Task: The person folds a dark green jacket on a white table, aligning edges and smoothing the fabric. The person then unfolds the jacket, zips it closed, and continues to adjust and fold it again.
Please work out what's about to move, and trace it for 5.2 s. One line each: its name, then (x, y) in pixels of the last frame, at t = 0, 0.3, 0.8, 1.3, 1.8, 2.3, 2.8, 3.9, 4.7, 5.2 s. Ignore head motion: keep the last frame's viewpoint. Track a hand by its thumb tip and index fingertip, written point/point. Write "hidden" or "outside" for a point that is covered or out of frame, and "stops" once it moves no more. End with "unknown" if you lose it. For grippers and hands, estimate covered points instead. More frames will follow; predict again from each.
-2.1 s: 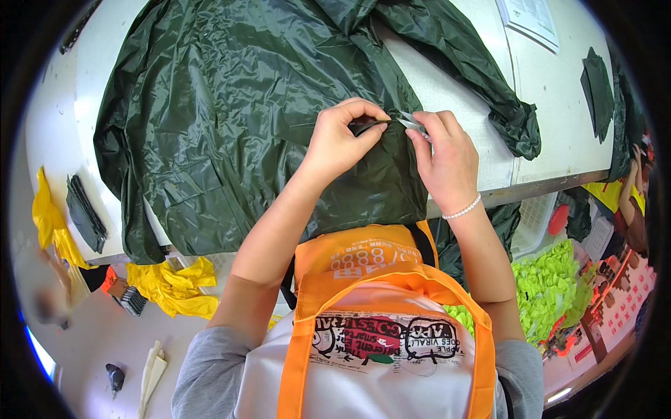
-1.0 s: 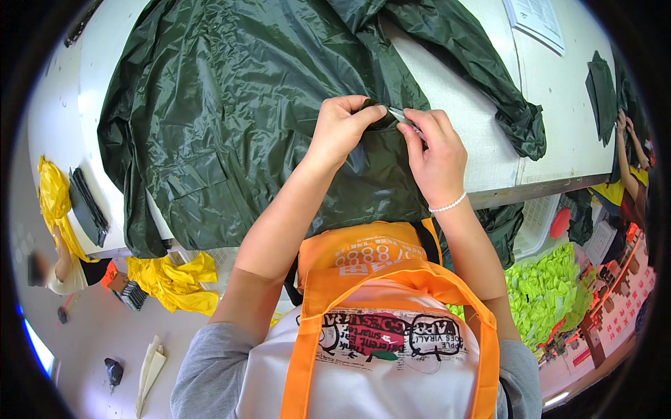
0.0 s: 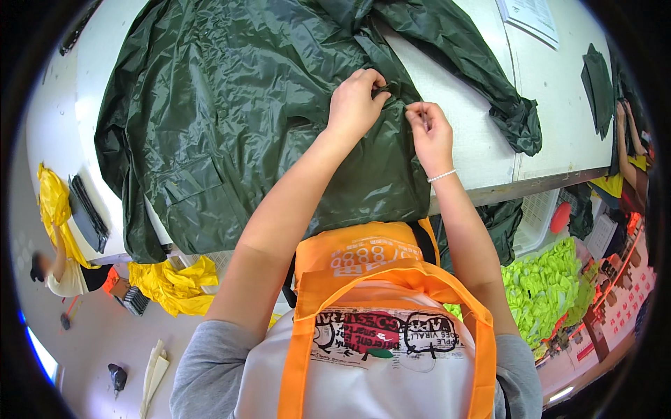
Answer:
dark green jacket: (267, 94) (268, 86) (264, 84) (262, 82) (261, 82) (240, 90) (266, 89) (296, 117) (288, 114) (297, 122)
small metal thread snips: (423, 119) (408, 118) (420, 120) (409, 123) (409, 119) (401, 98) (422, 149) hidden (484, 154) (470, 170)
left hand: (388, 94)/(378, 82) (383, 96)/(376, 87) (388, 117)/(386, 107) (385, 114)/(383, 109) (385, 118)/(384, 109) (293, 125)/(289, 112) (321, 167)/(320, 136) (413, 165)/(410, 139) (430, 176)/(421, 154) (446, 174)/(453, 154)
right hand: (403, 114)/(409, 110) (401, 114)/(402, 107) (403, 109)/(408, 107) (408, 131)/(414, 119) (410, 125)/(415, 115) (388, 97)/(389, 86) (416, 146)/(411, 133) (439, 173)/(443, 158) (459, 164)/(459, 148) (461, 166)/(468, 162)

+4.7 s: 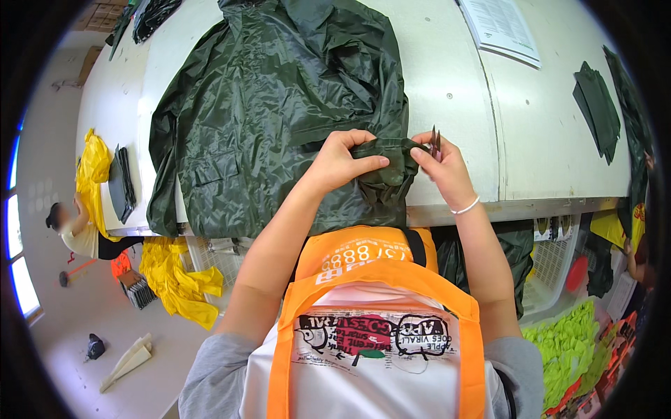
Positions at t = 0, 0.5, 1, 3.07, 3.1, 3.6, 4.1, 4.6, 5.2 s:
dark green jacket: (278, 107) (276, 105) (274, 106) (272, 108) (271, 107) (267, 121) (269, 119) (271, 119) (274, 124)
small metal thread snips: (435, 145) (417, 154) (428, 144) (440, 148) (441, 150) (412, 189) (475, 175) (469, 194) (437, 184)
left hand: (384, 163)/(380, 149) (391, 154)/(393, 136) (382, 146)/(380, 137) (393, 132)/(397, 127) (395, 130)/(400, 123) (341, 98)/(333, 87) (379, 144)/(362, 144) (392, 160)/(374, 158) (400, 185)/(394, 185)
right hand: (412, 154)/(412, 142) (410, 153)/(410, 144) (416, 150)/(422, 140) (416, 159)/(415, 131) (413, 156)/(413, 128) (403, 164)/(406, 154) (463, 157)/(463, 143) (458, 179)/(455, 168) (429, 187)/(436, 180)

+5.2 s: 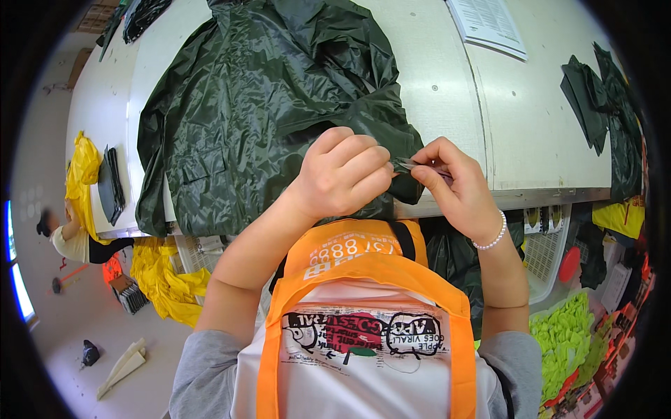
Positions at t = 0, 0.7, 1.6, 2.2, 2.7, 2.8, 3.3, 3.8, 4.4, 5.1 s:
dark green jacket: (257, 113) (258, 117) (262, 110) (270, 115) (273, 110) (272, 108) (285, 94) (292, 86) (293, 86) (301, 87)
small metal thread snips: (421, 169) (416, 164) (426, 174) (388, 225) (408, 189) (419, 180) (427, 157) (426, 170) (422, 167) (436, 166)
left hand: (383, 170)/(377, 170) (388, 182)/(382, 180) (384, 182)/(375, 185) (372, 187)/(376, 175) (367, 185)/(370, 164) (368, 185)/(374, 166) (380, 175)/(394, 174) (383, 169)/(400, 167) (386, 170)/(401, 169) (395, 165)/(407, 165)
right hand: (413, 172)/(420, 166) (405, 162)/(408, 161) (417, 183)/(425, 169) (383, 223)/(378, 211) (390, 190)/(387, 172) (397, 182)/(395, 169) (408, 153)/(412, 149) (422, 174)/(428, 169) (421, 170)/(427, 169) (423, 161)/(428, 160)

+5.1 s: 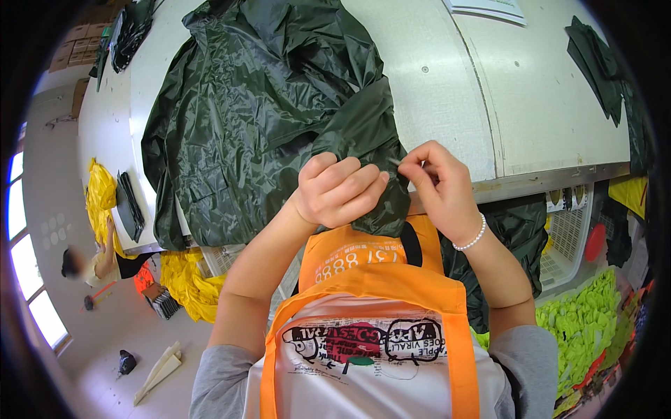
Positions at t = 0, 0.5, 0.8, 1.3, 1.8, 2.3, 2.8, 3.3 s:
dark green jacket: (257, 115) (238, 140) (249, 143) (240, 143) (257, 142) (244, 154) (246, 166) (221, 177)
left hand: (372, 177)/(383, 178) (393, 162)/(391, 143) (326, 198)/(307, 163) (229, 207)/(210, 189) (196, 112)/(179, 106) (257, 169)/(242, 144) (278, 247)/(285, 250) (257, 256)/(255, 247)
right hand: (405, 168)/(411, 164) (400, 196)/(412, 130) (437, 195)/(436, 157) (322, 188)/(312, 166) (293, 58)/(287, 42) (290, 154)/(283, 143) (310, 257)/(305, 251) (274, 249)/(276, 244)

